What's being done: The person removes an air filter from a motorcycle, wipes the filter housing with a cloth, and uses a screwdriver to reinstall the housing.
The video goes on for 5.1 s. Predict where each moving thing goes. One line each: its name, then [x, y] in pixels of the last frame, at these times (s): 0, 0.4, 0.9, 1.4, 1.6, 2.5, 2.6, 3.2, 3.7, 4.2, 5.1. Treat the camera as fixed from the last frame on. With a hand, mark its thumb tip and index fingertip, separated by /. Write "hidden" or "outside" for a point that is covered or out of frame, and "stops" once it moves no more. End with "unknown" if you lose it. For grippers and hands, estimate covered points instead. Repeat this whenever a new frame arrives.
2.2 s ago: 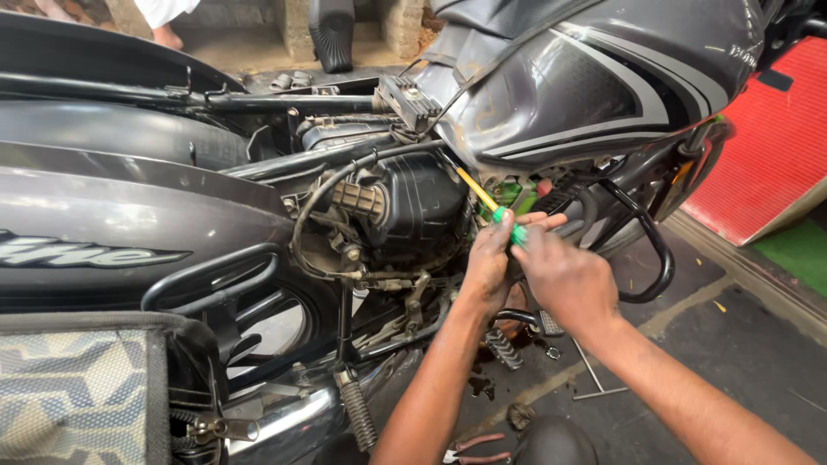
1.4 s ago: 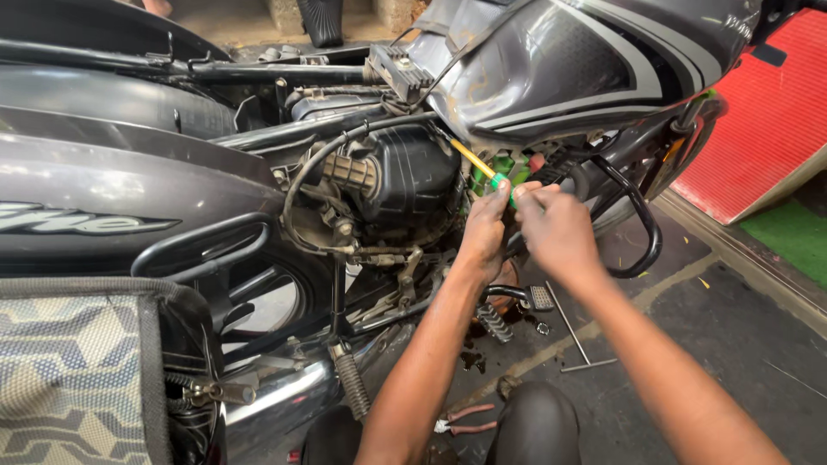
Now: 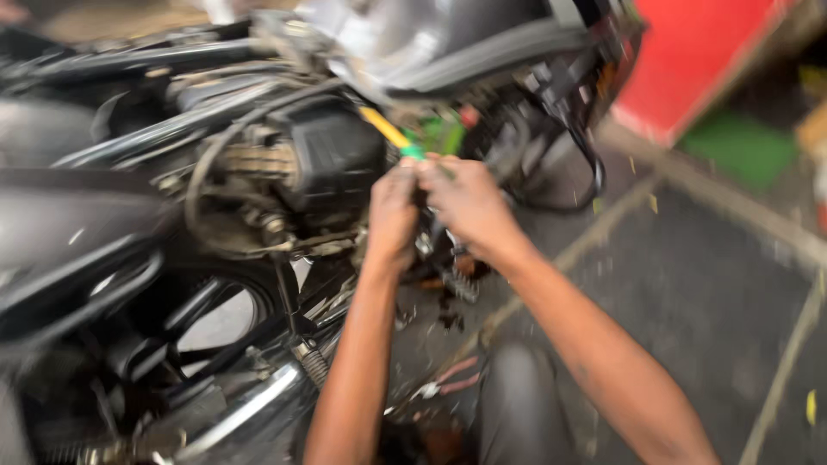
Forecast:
screwdriver with green handle and yellow shaft: [408, 150] [401, 254] [371, 255] [363, 239] [361, 238] [358, 227] [361, 219] [360, 227] [365, 225] [363, 237] [356, 236]
left hand: [422, 171]/[444, 174] [361, 245]/[384, 230] [335, 204]/[333, 185] [336, 192]/[330, 171] [334, 193]/[333, 174] [352, 218]/[381, 210] [353, 217]/[381, 209] [357, 224]/[386, 216] [354, 218]/[382, 217] [364, 240]/[390, 231] [355, 240]/[392, 235]
right hand: [441, 175]/[434, 182] [427, 284]/[427, 264] [384, 287]/[388, 255] [370, 276]/[374, 245] [373, 274]/[377, 245] [409, 299]/[412, 261] [435, 329]/[438, 289] [467, 333]/[471, 289] [418, 305]/[409, 269] [402, 281]/[401, 295] [393, 290]/[407, 273]

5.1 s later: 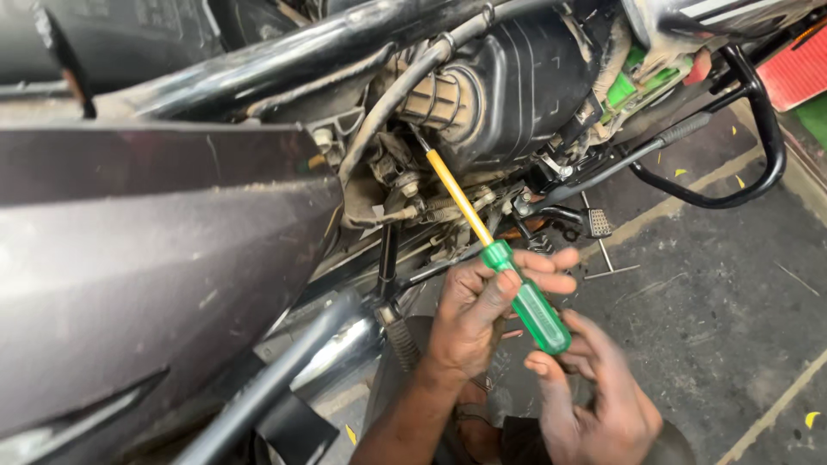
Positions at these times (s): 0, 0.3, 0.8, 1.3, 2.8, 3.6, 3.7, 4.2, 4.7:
screwdriver with green handle and yellow shaft: [490, 244] [490, 241] [494, 241] [505, 241] [509, 242] [504, 249] [499, 239] [506, 247] [499, 245]
left hand: [508, 268]/[557, 259] [504, 267]/[559, 248] [514, 280]/[561, 248] [514, 273]/[571, 229] [515, 268]/[577, 242] [504, 267]/[564, 238] [506, 263]/[564, 235] [508, 265]/[573, 236] [493, 264]/[573, 240]
right hand: [542, 342]/[562, 316] [540, 334]/[553, 312] [548, 330]/[562, 308] [545, 332]/[581, 300] [529, 314]/[558, 291] [521, 290]/[553, 292] [534, 279]/[535, 297] [527, 306]/[566, 306] [523, 300]/[560, 282]

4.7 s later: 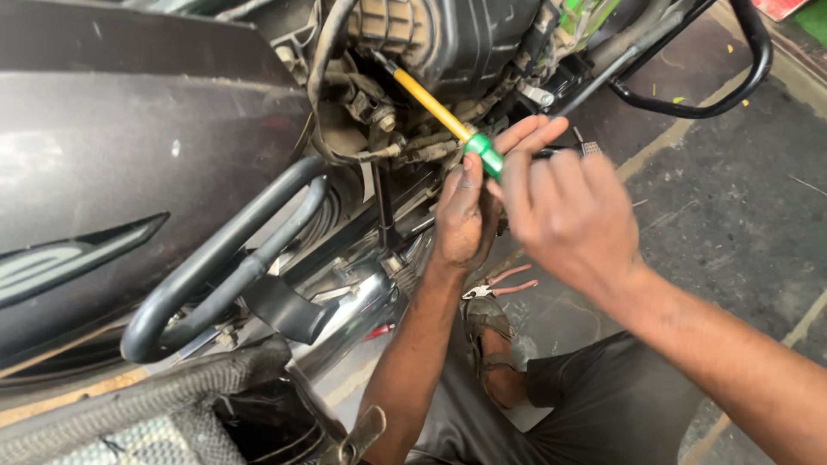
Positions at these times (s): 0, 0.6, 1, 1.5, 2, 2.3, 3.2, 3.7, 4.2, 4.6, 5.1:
screwdriver with green handle and yellow shaft: [470, 139] [471, 133] [469, 133] [458, 132] [466, 128] [464, 130] [494, 130] [562, 132] [625, 36] [608, 13] [608, 17]
left hand: [464, 149]/[536, 126] [474, 148]/[529, 118] [470, 141]/[526, 113] [446, 133]/[522, 110] [454, 132]/[526, 106] [454, 135]/[520, 103] [492, 97]/[535, 83] [540, 107]/[556, 72] [600, 15]/outside outside outside
right hand: [498, 184]/[530, 166] [504, 166]/[520, 169] [499, 160]/[518, 167] [482, 171]/[521, 173] [492, 160]/[506, 168] [487, 168]/[522, 151] [509, 163]/[536, 154] [597, 178]/[625, 132] [640, 79]/[671, 32] [627, 52]/[648, 9] [622, 54]/[644, 17]

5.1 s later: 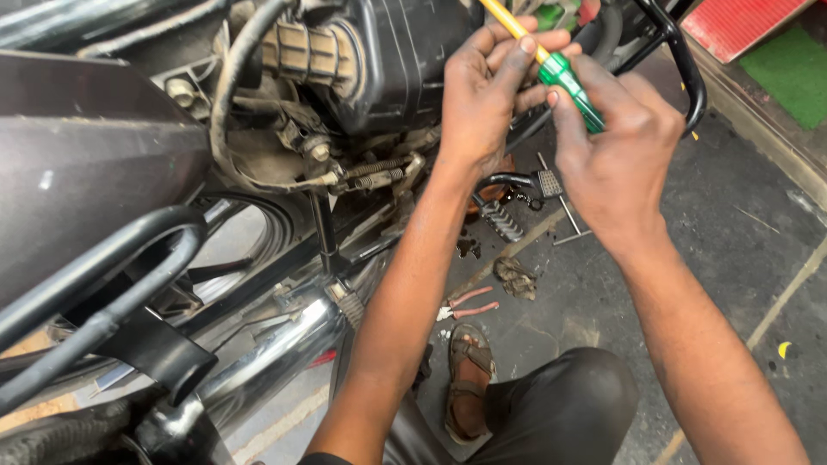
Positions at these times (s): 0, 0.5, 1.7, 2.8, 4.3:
screwdriver with green handle and yellow shaft: [545, 58] [549, 47] [520, 136] [423, 128] [426, 98]
left hand: [523, 38]/[535, 20] [530, 43]/[560, 30] [509, 91]/[539, 90] [393, 73]/[450, 61] [391, 87]/[423, 65]
right hand: [558, 96]/[575, 62] [561, 87]/[585, 65] [543, 193]/[550, 162] [474, 178]/[463, 125] [499, 217]/[511, 188]

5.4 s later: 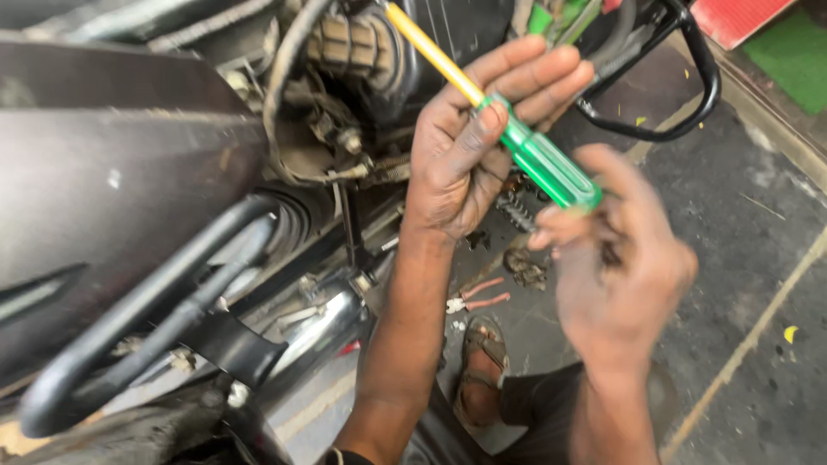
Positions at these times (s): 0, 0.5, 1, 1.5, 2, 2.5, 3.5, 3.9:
screwdriver with green handle and yellow shaft: [485, 103] [502, 80] [497, 70] [501, 73] [510, 73] [511, 74] [515, 84] [519, 73]
left hand: [489, 106]/[531, 54] [527, 117]/[571, 85] [516, 102]/[585, 75] [520, 104]/[586, 74] [532, 107]/[586, 80] [534, 106]/[576, 70] [527, 98]/[576, 54] [529, 101]/[574, 57]
right hand: [561, 209]/[602, 167] [619, 186]/[609, 162] [581, 179]/[617, 168] [596, 164]/[603, 155] [614, 175]/[606, 157] [608, 147]/[605, 136] [574, 97]/[579, 127] [556, 116]/[598, 108]

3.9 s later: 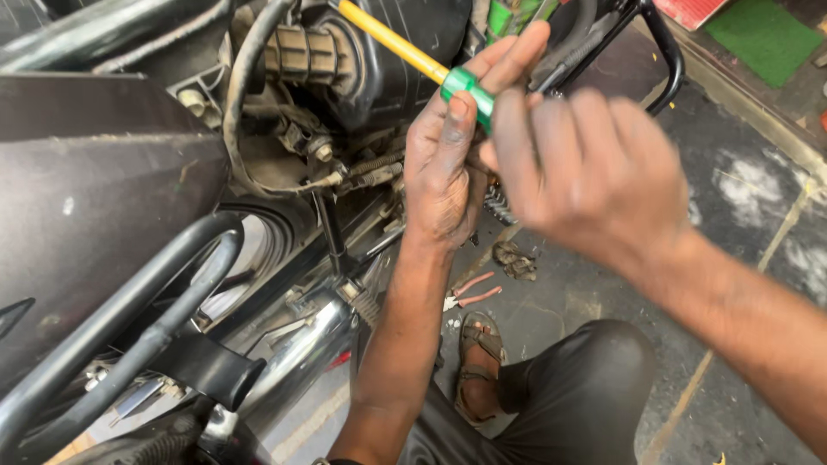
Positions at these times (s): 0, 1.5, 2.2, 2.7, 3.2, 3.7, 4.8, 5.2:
screwdriver with green handle and yellow shaft: [450, 80] [436, 96] [443, 102] [459, 106] [504, 168] [512, 164] [535, 158] [532, 157]
left hand: [461, 104]/[502, 60] [442, 109]/[492, 52] [435, 124]/[498, 109] [506, 61]/[500, 136] [503, 163]/[511, 164] [483, 142]/[492, 152] [487, 135]/[485, 151] [485, 136]/[485, 151]
right hand: [487, 116]/[526, 104] [469, 128]/[493, 130] [467, 148]/[504, 128] [504, 145]/[516, 143] [550, 206]/[547, 201] [533, 201]/[526, 182] [529, 192]/[525, 170] [531, 191]/[529, 170]

